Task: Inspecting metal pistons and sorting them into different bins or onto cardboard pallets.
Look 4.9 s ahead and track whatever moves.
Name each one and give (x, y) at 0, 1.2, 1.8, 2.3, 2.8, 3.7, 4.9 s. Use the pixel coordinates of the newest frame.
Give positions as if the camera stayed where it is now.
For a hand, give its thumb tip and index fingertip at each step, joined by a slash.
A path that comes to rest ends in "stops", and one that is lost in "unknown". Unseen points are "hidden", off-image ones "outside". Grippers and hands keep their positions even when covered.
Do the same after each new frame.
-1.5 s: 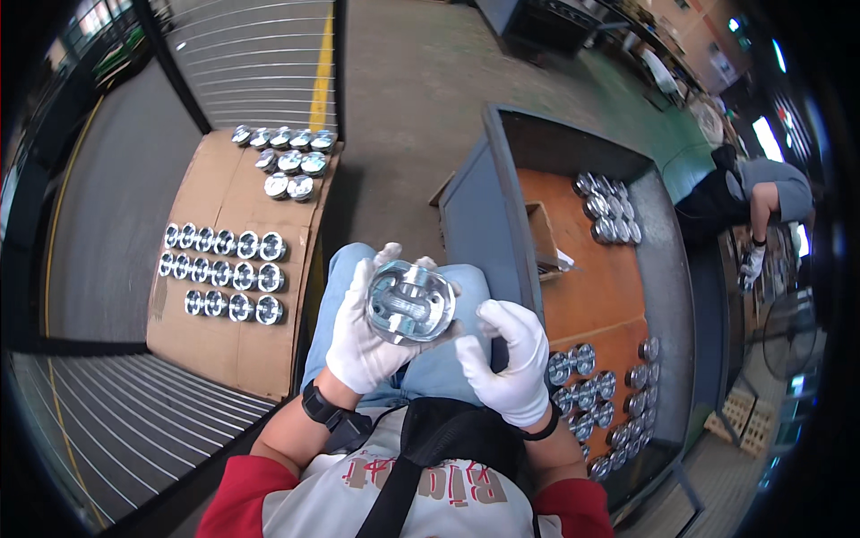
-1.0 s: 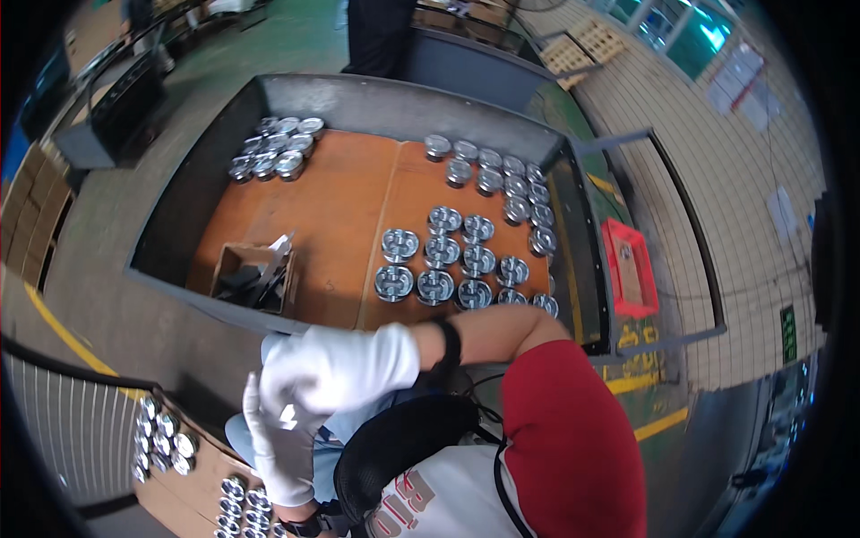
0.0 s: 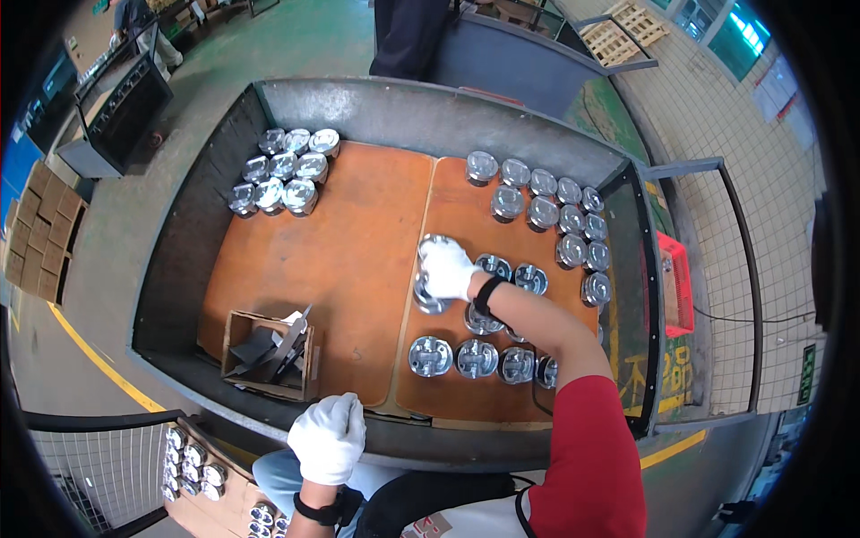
silver metal piston: (435, 250) (412, 163) stops
silver metal piston: (430, 295) (400, 192) stops
silver metal piston: (482, 319) (487, 309) (490, 307) (395, 228) stops
silver metal piston: (476, 359) (472, 360) (487, 360) (388, 273) (383, 264) stops
silver metal piston: (481, 167) (481, 167) (481, 167) (481, 167) (481, 167) (475, 163) (261, 534)
left hand: (353, 405)/(350, 399) (351, 410)/(352, 403) (356, 411)/(353, 405) (358, 410)/(355, 405) (357, 408)/(356, 407) (371, 411)/(361, 416) (253, 525)/(250, 498)
right hand: (425, 273)/(430, 265) (474, 350)/(467, 331) (485, 341)/(481, 334) (384, 257)/(383, 252) (462, 232)/(464, 209) (472, 179)/(481, 152) (286, 515)/(253, 478)

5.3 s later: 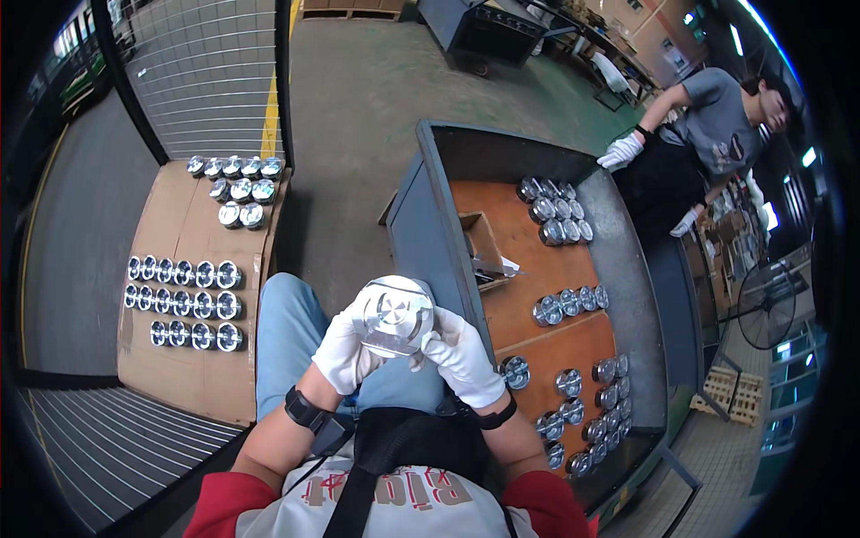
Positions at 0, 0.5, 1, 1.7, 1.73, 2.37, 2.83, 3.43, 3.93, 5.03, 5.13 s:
silver metal piston: (394, 316) (387, 318) (369, 309) (182, 246) (182, 246) (197, 191) (201, 191) (206, 183) stops
left hand: (366, 295)/(399, 291) (344, 298)/(371, 292) (380, 340)/(365, 282) (211, 253)/(201, 250) (207, 252)/(196, 250) (204, 199)/(192, 190) (206, 217)/(209, 191) (227, 208)/(230, 188) (229, 212)/(237, 188) (262, 209)/(252, 181) (266, 212)/(257, 185)
right hand: (416, 339)/(407, 311) (393, 352)/(389, 306) (370, 341)/(386, 309) (471, 228)/(492, 202) (467, 231)/(487, 207) (480, 242)/(513, 231) (483, 242)/(516, 232) (476, 235)/(505, 226) (471, 233)/(499, 223) (466, 232)/(494, 229) (468, 233)/(495, 229)

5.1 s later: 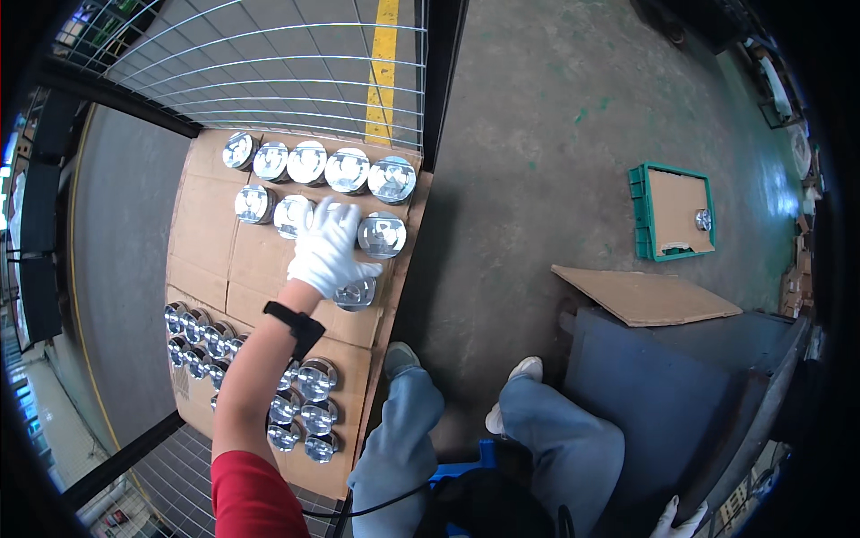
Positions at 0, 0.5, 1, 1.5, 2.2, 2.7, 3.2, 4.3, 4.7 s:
left hand: (372, 265)/(354, 208) (383, 245)/(372, 201) (281, 223)/(267, 192) (269, 222)/(251, 184) (315, 351)/(303, 327) (375, 442)/(372, 421) outside outside outside
right hand: (672, 497)/(693, 494) (672, 495)/(694, 492) (672, 494)/(696, 491) (675, 493)/(699, 490) (660, 477)/(683, 466) (658, 436)/(669, 422) outside/(709, 520) unknown

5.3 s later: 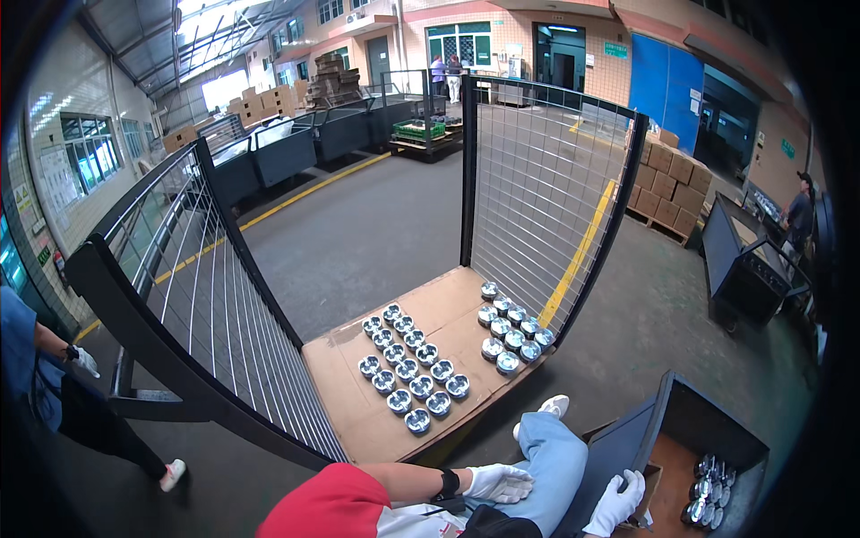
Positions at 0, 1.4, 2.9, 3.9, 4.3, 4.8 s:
left hand: (523, 474)/(532, 482) (533, 468)/(533, 472) (533, 459)/(532, 468) (608, 468)/(608, 469) (622, 533)/(628, 532) outside/(606, 533)

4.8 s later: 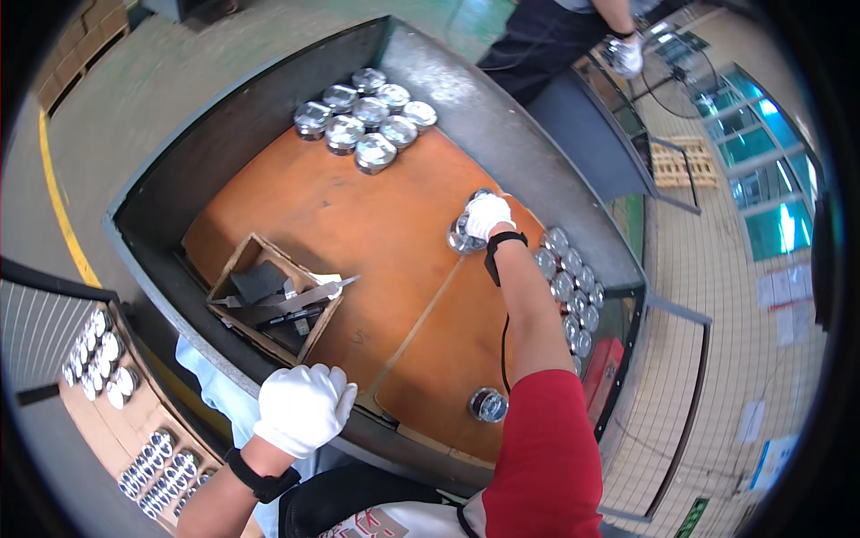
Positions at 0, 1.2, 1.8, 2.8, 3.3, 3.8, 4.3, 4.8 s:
silver metal piston: (465, 235) (455, 217) stops
silver metal piston: hidden (526, 404) (504, 370) (437, 250) (432, 246) stops
silver metal piston: (488, 405) (488, 405) (491, 404) (410, 284) (422, 287) stops
silver metal piston: hidden hidden (556, 411) (556, 411) (556, 411) (565, 369) (559, 365) (439, 472)
left hand: (350, 386)/(331, 392) (338, 367)/(322, 363) (339, 364)/(323, 358) (343, 372)/(328, 373) (339, 370)/(326, 367) (347, 375)/(323, 372) (349, 366)/(325, 363) (369, 455)/(369, 423)
right hand: (476, 220)/(477, 216) (524, 413)/(535, 402) (499, 395)/(498, 379) (416, 272)/(420, 267) (526, 317)/(530, 305) (553, 367)/(574, 361) (548, 353)/(564, 354) (434, 392)/(380, 380)

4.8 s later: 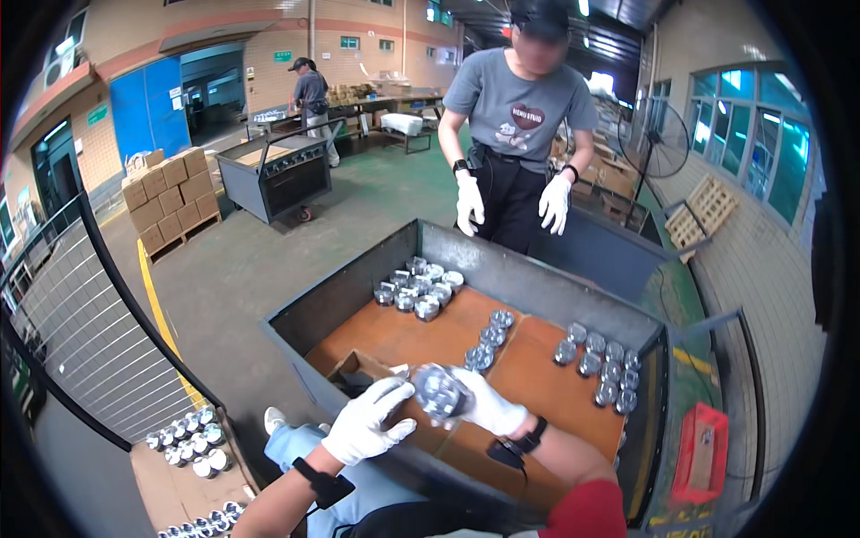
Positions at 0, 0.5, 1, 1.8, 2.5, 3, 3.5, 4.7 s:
silver metal piston: (438, 390) (286, 487) (306, 475) (321, 481) (320, 478) (318, 484) (324, 486) (314, 487)
left hand: (412, 425)/(410, 390) (302, 503)/(275, 452) (286, 472)/(305, 456) (301, 478)/(331, 464) (302, 478)/(328, 464) (298, 480)/(326, 469) stops
right hand: (445, 372)/(420, 377) (292, 443)/(286, 490) (341, 445)/(334, 447) (337, 473)/(326, 470) (337, 468)/(329, 464) (343, 470)/(334, 467) (336, 465)/(335, 453) (330, 483)/(327, 468)

